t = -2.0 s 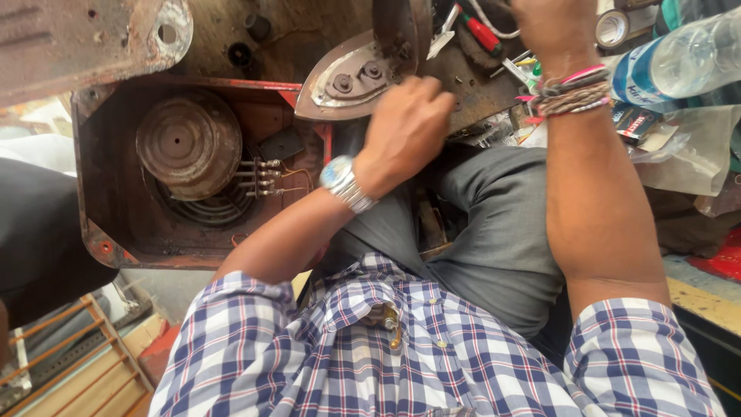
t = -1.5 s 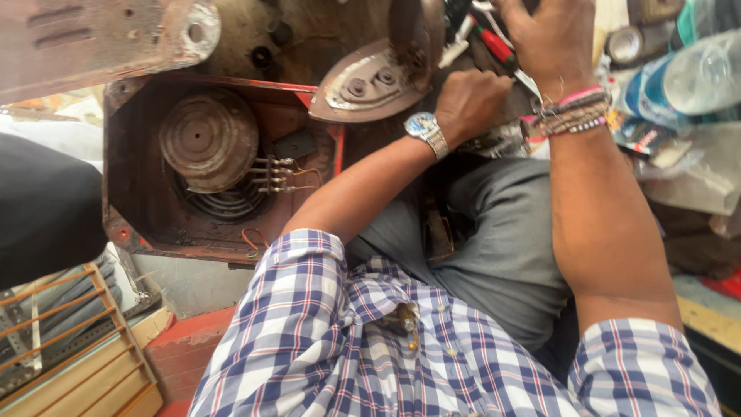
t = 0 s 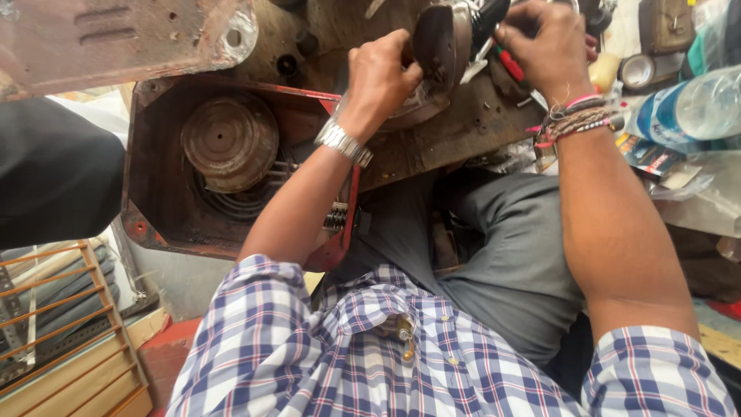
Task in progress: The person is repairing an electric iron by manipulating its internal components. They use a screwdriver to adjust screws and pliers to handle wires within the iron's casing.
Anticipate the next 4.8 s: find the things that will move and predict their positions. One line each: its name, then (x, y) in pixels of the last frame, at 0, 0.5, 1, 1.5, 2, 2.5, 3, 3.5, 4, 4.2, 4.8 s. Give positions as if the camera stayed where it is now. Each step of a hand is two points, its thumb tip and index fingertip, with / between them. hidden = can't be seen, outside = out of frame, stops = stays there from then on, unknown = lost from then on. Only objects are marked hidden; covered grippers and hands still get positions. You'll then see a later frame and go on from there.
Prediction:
left hand: (418, 61)/(409, 48) (418, 61)/(419, 56) (425, 57)/(428, 59) (421, 61)/(422, 59) (421, 63)/(423, 59) (424, 61)/(425, 57) (426, 66)/(424, 56) (430, 67)/(428, 62) (424, 67)/(423, 43) (428, 70)/(425, 46) (428, 63)/(428, 38)
right hand: (504, 30)/(508, 13) (483, 55)/(489, 26) (481, 53)/(483, 21) (480, 56)/(482, 25) (479, 56)/(484, 26) (476, 55)/(483, 25) (476, 53)/(481, 26) (476, 51)/(483, 25) (479, 45)/(489, 20) stops

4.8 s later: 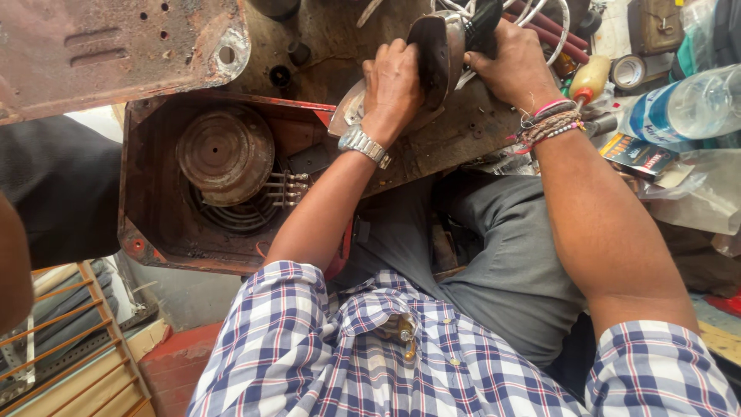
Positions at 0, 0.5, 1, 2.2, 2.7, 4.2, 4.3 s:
opened electric iron with black handle: (435, 67) (436, 67) (436, 66) (438, 70) (436, 70) (438, 71) (421, 74)
left hand: (416, 75)/(415, 51) (421, 78)/(416, 61) (413, 69)/(412, 56) (422, 77)/(420, 64) (429, 82)/(419, 70) (407, 71)/(414, 57) (408, 81)/(407, 78)
right hand: (466, 55)/(474, 32) (467, 53)/(476, 31) (465, 55)/(472, 30) (471, 57)/(480, 34) (469, 58)/(478, 37) (487, 56)/(494, 33) (503, 45)/(513, 26)

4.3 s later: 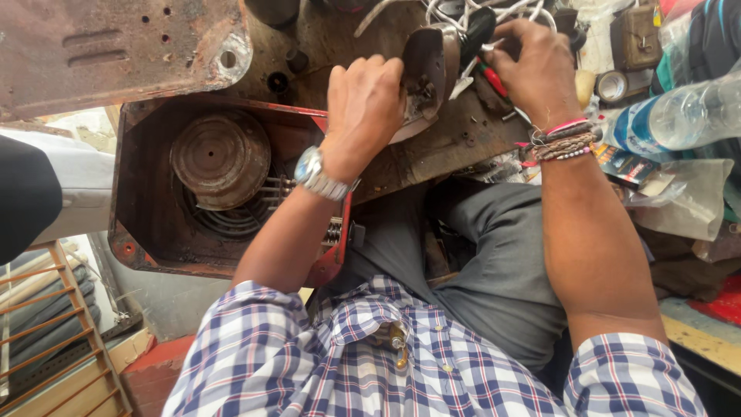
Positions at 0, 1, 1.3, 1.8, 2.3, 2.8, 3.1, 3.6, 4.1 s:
left hand: (395, 86)/(394, 84) (481, 113)/(478, 117) (483, 135)/(479, 134) (407, 85)/(403, 72) (411, 89)/(406, 82) (414, 91)/(409, 77) (413, 93)/(412, 78) (421, 98)/(412, 81) (426, 106)/(407, 74)
right hand: (488, 51)/(497, 33) (482, 48)/(488, 29) (484, 49)/(491, 30) (496, 43)/(500, 24) (490, 45)/(493, 28) (484, 52)/(488, 29) (457, 67)/(471, 10) (451, 57)/(462, 36) (450, 56)/(460, 36)

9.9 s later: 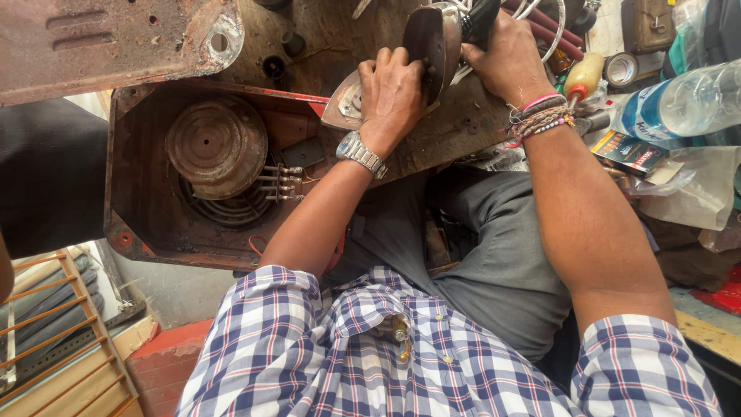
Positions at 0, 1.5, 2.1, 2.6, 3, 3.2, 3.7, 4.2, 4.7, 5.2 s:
left hand: (435, 86)/(421, 69) (430, 77)/(422, 61) (432, 75)/(426, 65) (423, 68)/(424, 58) (424, 68)/(425, 63) (422, 76)/(422, 71) (410, 66)/(408, 62) (417, 59)/(421, 57) (416, 51)/(416, 54) (410, 61)/(407, 61)
right hand: (461, 45)/(475, 18) (466, 42)/(478, 22) (468, 43)/(492, 17) (468, 44)/(490, 20) (466, 42)/(487, 19) (467, 42)/(488, 23) (467, 42)/(488, 28) (468, 45)/(486, 25) (471, 44)/(494, 31) (468, 56)/(484, 28)

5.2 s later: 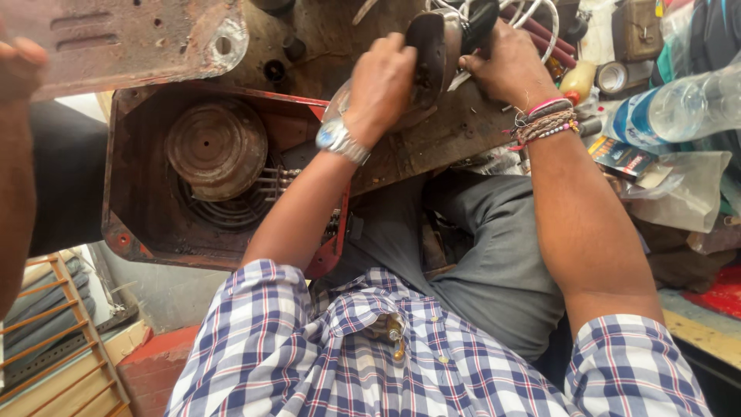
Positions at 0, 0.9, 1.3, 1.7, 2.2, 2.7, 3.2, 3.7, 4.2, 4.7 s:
red-handled pliers: hidden hidden (707, 291) (707, 291) (613, 238) (663, 252) (343, 125) (364, 106) (364, 78) (372, 76)
left hand: (407, 63)/(405, 64) (594, 204)/(596, 191) (707, 235)/(696, 237) (711, 286)/(694, 283) (556, 225)/(580, 218) (505, 288)/(511, 254) (366, 166)/(365, 135) (352, 135)/(355, 119) (347, 97)/(338, 83) (356, 96)/(347, 79)
right hand: (464, 59)/(480, 31) (577, 219)/(586, 210) (501, 291)/(503, 279) (552, 301)/(555, 299) (591, 258)/(600, 245) (602, 292)/(614, 287) (559, 134)/(596, 88) (476, 51)/outside (463, 43)/outside (465, 34)/(486, 5)

